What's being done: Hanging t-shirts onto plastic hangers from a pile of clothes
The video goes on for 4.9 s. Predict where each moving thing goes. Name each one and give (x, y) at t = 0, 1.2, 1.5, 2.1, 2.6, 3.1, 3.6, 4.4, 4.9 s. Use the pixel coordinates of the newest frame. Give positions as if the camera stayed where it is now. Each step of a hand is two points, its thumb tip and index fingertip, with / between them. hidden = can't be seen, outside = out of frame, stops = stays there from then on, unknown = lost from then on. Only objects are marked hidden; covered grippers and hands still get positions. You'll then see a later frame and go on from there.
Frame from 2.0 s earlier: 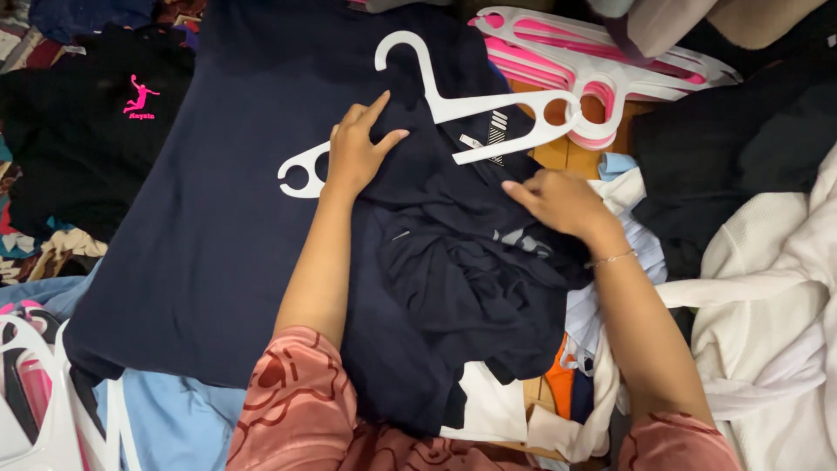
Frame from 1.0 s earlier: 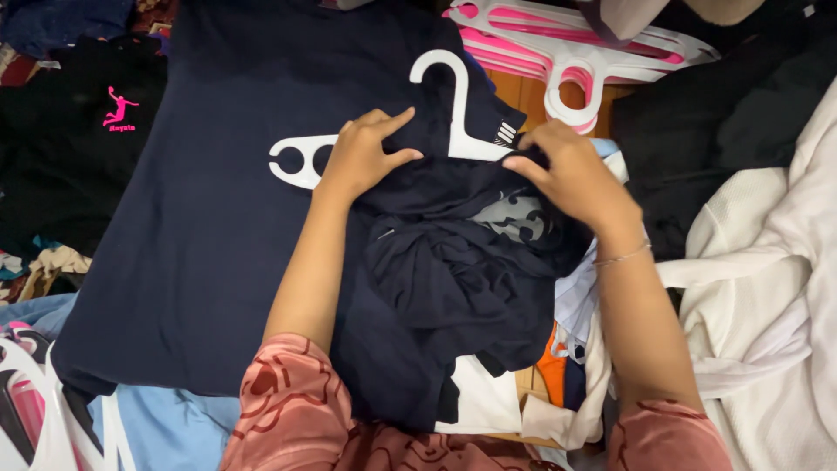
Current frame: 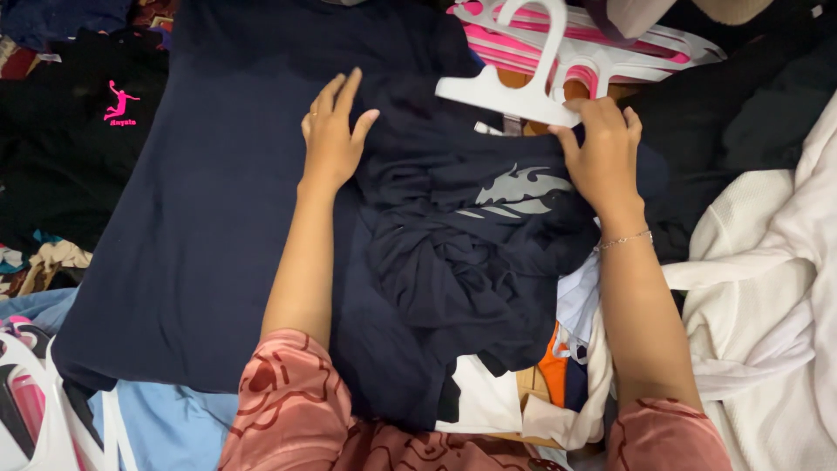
navy t-shirt with gray dragon print: (473, 229) (470, 229) (470, 231) (467, 224) (374, 211) (365, 151) (328, 117) (328, 120) (325, 113)
white plastic hanger: (507, 99) (486, 107) (493, 97) (487, 79) (363, 74) (341, 6) hidden hidden hidden
left hand: (375, 113)/(353, 75) (345, 117)/(350, 114) (343, 108)/(351, 105) (349, 174)/(363, 169) (149, 137)/(178, 128) (225, 139)/(236, 143) (158, 117)/(183, 100) (197, 134)/(190, 142) (256, 133)/(266, 159)
right hand: (556, 129)/(569, 106) (555, 185)/(572, 122) (558, 171)/(590, 124) (544, 155)/(585, 129) (445, 141)/(472, 106) (394, 65)/(412, 22) (394, 39)/outside (392, 38)/(410, 10) (348, 160)/(349, 149)

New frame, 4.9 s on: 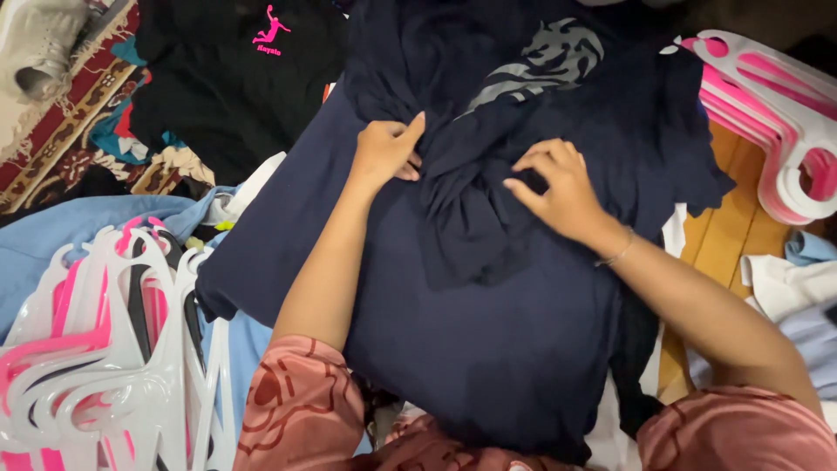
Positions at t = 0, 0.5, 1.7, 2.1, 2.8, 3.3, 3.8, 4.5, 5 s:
navy t-shirt with gray dragon print: (504, 124) (516, 140) (491, 143) (485, 141) (485, 151) (461, 170) (436, 204) (436, 222) (437, 233)
left hand: (423, 123)/(418, 151) (430, 134)/(434, 139) (335, 94)/(319, 91) (285, 99)/(282, 93) (360, 165)/(342, 169) (188, 141)/(212, 148) (236, 187)/(237, 212) (229, 248)/(213, 203) (153, 239)/(144, 210)
right hand: (508, 182)/(515, 171) (466, 215)/(496, 210) (557, 154)/(569, 144) (686, 115)/(696, 109) (530, 224)/(541, 236) (645, 249)/(616, 243) (570, 308)/(585, 328) (537, 375)/(520, 357) (633, 384)/(610, 357)

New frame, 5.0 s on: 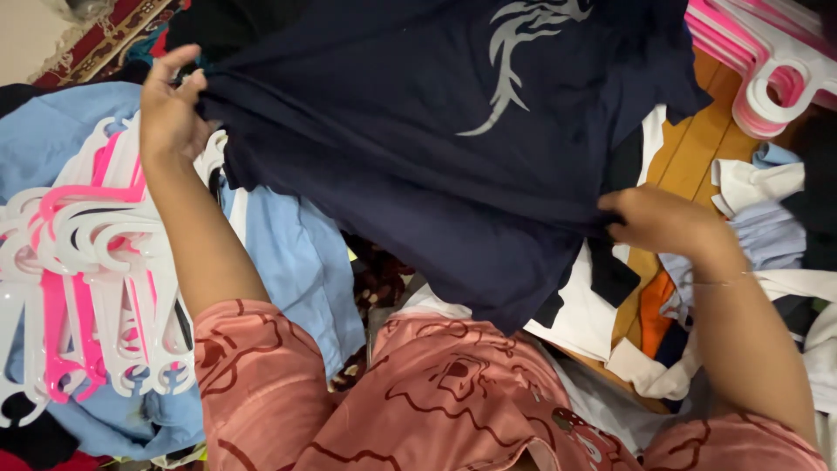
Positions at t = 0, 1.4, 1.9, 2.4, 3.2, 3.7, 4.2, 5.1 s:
navy t-shirt with gray dragon print: (458, 85) (462, 105) (475, 107) stops
left hand: (203, 80)/(196, 50) (588, 164)/(563, 157) (603, 229)/(581, 228) (574, 307)/(610, 279) (349, 89)/(304, 73) (442, 48)/(405, 24) (534, 7)/outside outside
right hand: (624, 233)/(605, 215) (627, 72)/(629, 57) (686, 82)/(682, 97) (554, 88)/(585, 57) (441, 268)/(417, 214) (565, 129)/(594, 89) (599, 16)/outside outside

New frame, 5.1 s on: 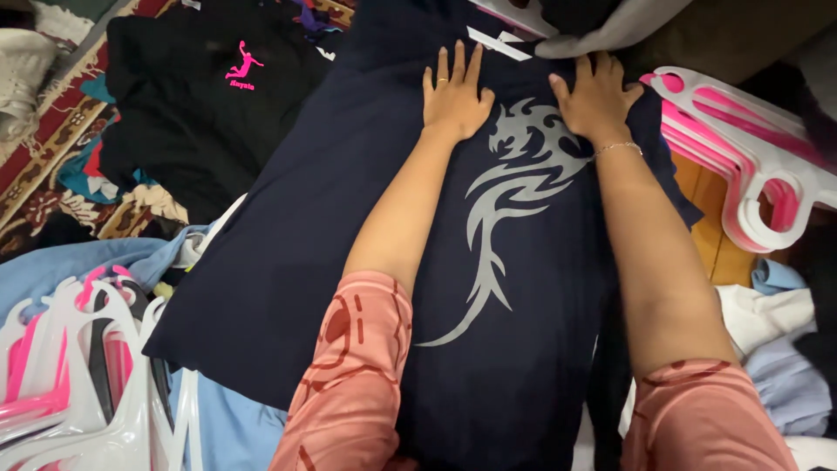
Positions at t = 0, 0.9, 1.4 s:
left hand: (486, 92)/(475, 47) (419, 103)/(397, 65) (459, 157)/(439, 108)
right hand: (555, 75)/(584, 55) (549, 152)/(578, 119) (545, 229)/(583, 183)

